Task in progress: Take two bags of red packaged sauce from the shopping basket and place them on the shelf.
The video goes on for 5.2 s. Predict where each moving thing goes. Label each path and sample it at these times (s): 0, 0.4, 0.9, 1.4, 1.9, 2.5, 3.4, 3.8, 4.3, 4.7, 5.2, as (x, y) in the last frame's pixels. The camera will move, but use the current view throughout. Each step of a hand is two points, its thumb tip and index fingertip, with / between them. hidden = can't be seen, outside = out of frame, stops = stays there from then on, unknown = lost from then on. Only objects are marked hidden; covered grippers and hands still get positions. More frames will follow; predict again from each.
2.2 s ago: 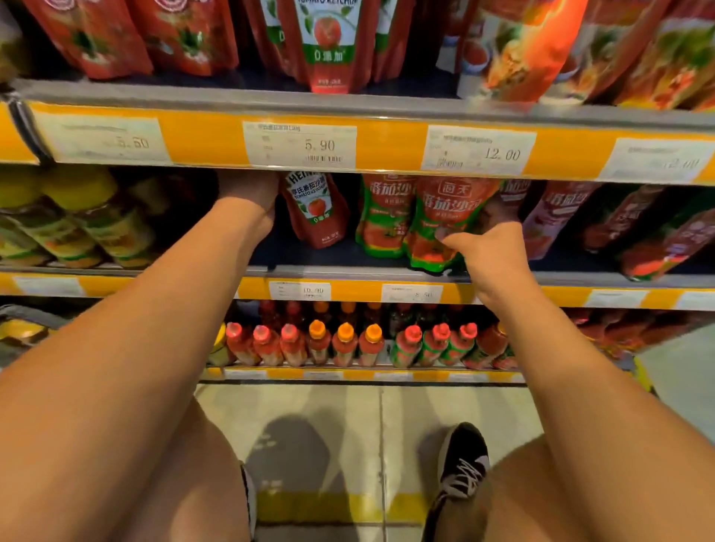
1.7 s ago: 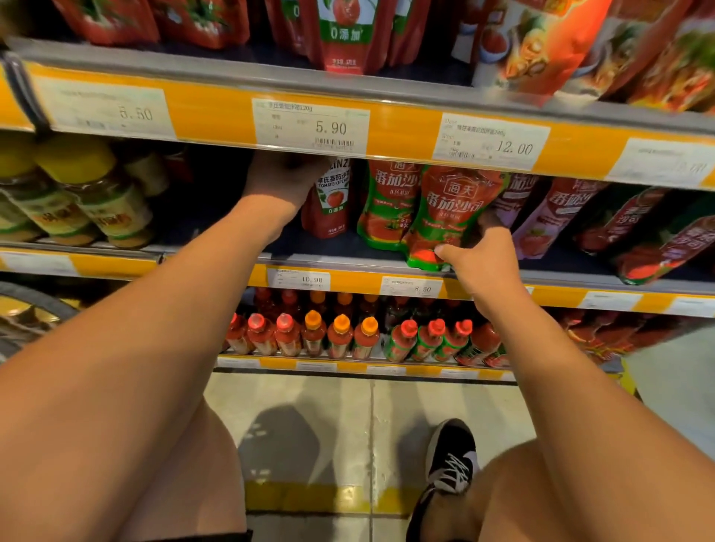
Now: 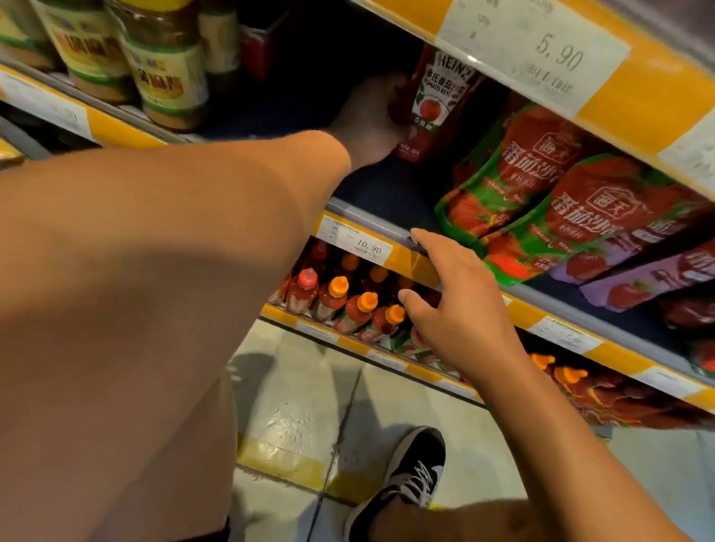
red Heinz ketchup pouch: (439, 98) (450, 76) (446, 83) (442, 91) (434, 99) (434, 99) hidden hidden hidden hidden hidden
left hand: (412, 137)/(414, 98) (426, 119)/(424, 93) unknown
right hand: (403, 288)/(416, 227) (404, 278)/(413, 221) (402, 283)/(406, 225) (397, 256)/(415, 198) (342, 228)/(369, 179) unknown

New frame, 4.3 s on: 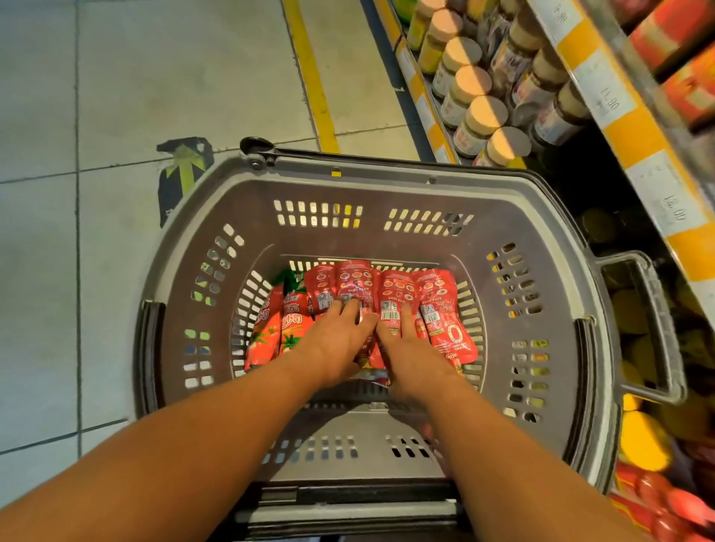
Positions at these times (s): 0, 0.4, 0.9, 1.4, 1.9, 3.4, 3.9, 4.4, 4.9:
red Heinz ketchup pouch: (355, 295) (355, 294) (358, 297) (370, 316) (440, 331) outside outside outside outside
red Heinz ketchup pouch: (397, 304) (397, 295) (403, 302) (439, 328) (536, 362) outside outside outside outside
left hand: (359, 362)/(376, 306) (373, 355)/(382, 314) (381, 318)/(377, 312) (376, 268)/(376, 297) (532, 281)/(513, 319) unknown
right hand: (391, 384)/(374, 314) (387, 351)/(380, 321) (414, 315)/(407, 309) (467, 305)/(464, 312) (683, 381)/(658, 409) unknown

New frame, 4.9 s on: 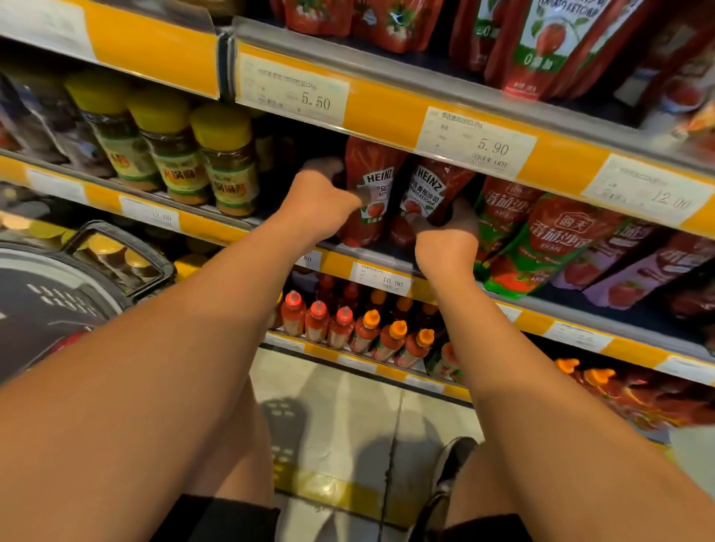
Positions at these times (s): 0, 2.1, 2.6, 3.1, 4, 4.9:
red Heinz ketchup pouch: (372, 192) (382, 155) (381, 157) (379, 157) (378, 159) (436, 177)
red Heinz ketchup pouch: (426, 196) hidden hidden (431, 163) (438, 151) hidden
left hand: (384, 189)/(365, 174) (378, 184)/(380, 145) (379, 184)/(379, 143) (373, 184)/(374, 148) (371, 184)/(373, 146) (418, 204)/(415, 170)

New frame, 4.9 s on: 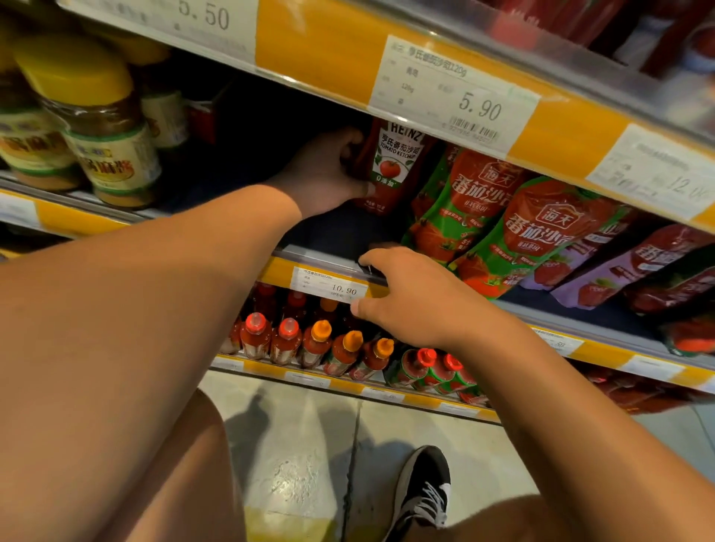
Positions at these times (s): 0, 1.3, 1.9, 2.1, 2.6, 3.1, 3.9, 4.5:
red Heinz ketchup pouch: (394, 159) (384, 171) stops
left hand: (373, 193)/(368, 152) outside outside outside outside outside outside outside

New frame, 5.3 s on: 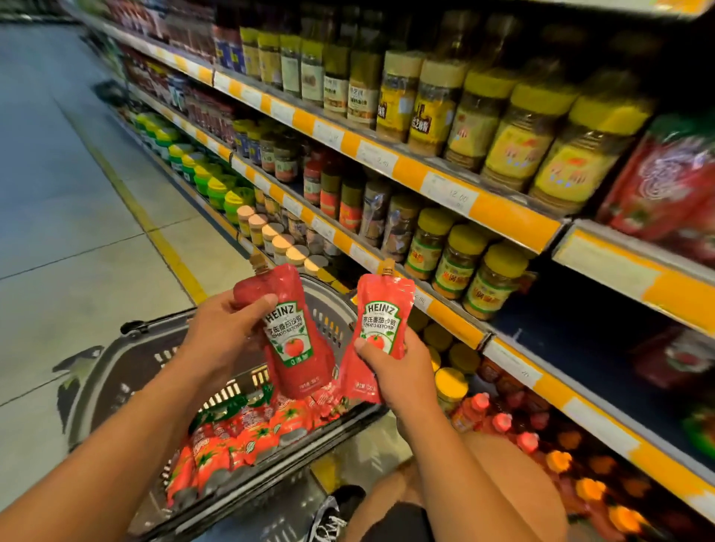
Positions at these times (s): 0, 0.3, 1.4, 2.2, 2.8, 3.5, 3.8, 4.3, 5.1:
red Heinz ketchup pouch: (378, 333) (412, 349) (693, 469) (666, 384) (686, 396) (695, 399) (694, 397) (696, 395) (688, 379)
red Heinz ketchup pouch: (287, 333) (341, 345) (635, 425) (626, 333) (627, 340) (663, 360) (669, 362) (671, 361) (674, 351)
left hand: (276, 296)/(280, 300) (331, 293)/(331, 298) (604, 365)/(591, 373) (605, 295)/(602, 281) (616, 354)/(606, 327) (634, 363)/(630, 343) (649, 368)/(641, 350) (638, 372)/(644, 360) (645, 356)/(653, 346)
right hand: (357, 341)/(370, 328) (396, 359)/(407, 350) (695, 463)/(707, 459) (668, 379)/(685, 381) (685, 398)/(710, 411) (697, 415)/outside (694, 418)/(699, 429) (683, 420)/(687, 425) (680, 400)/(690, 403)

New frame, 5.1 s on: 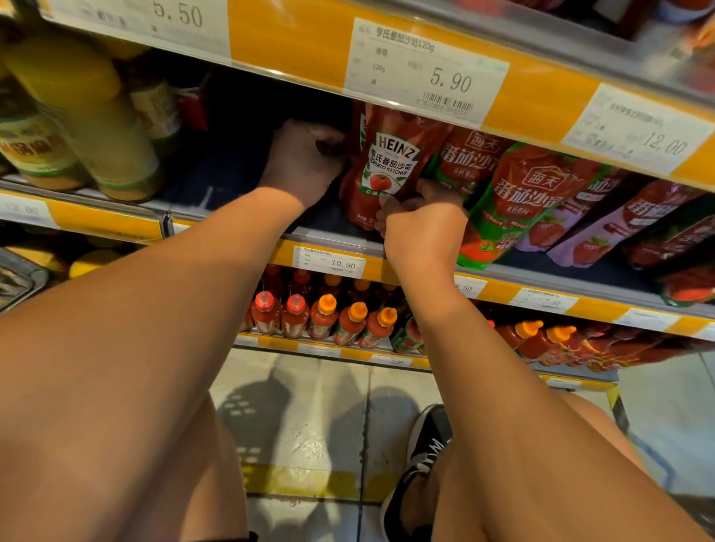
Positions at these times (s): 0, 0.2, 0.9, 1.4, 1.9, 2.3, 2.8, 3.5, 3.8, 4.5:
left hand: (347, 158)/(352, 142) (347, 153)/(351, 137) (349, 148)/(355, 130) (303, 153)/(308, 133) (221, 194)/(232, 160) outside outside outside outside outside
right hand: (382, 195)/(390, 194) (383, 193)/(387, 193) (392, 177)/(393, 173) (403, 204)/(430, 150) (328, 221)/(332, 189) (29, 295)/(30, 241) outside outside outside outside

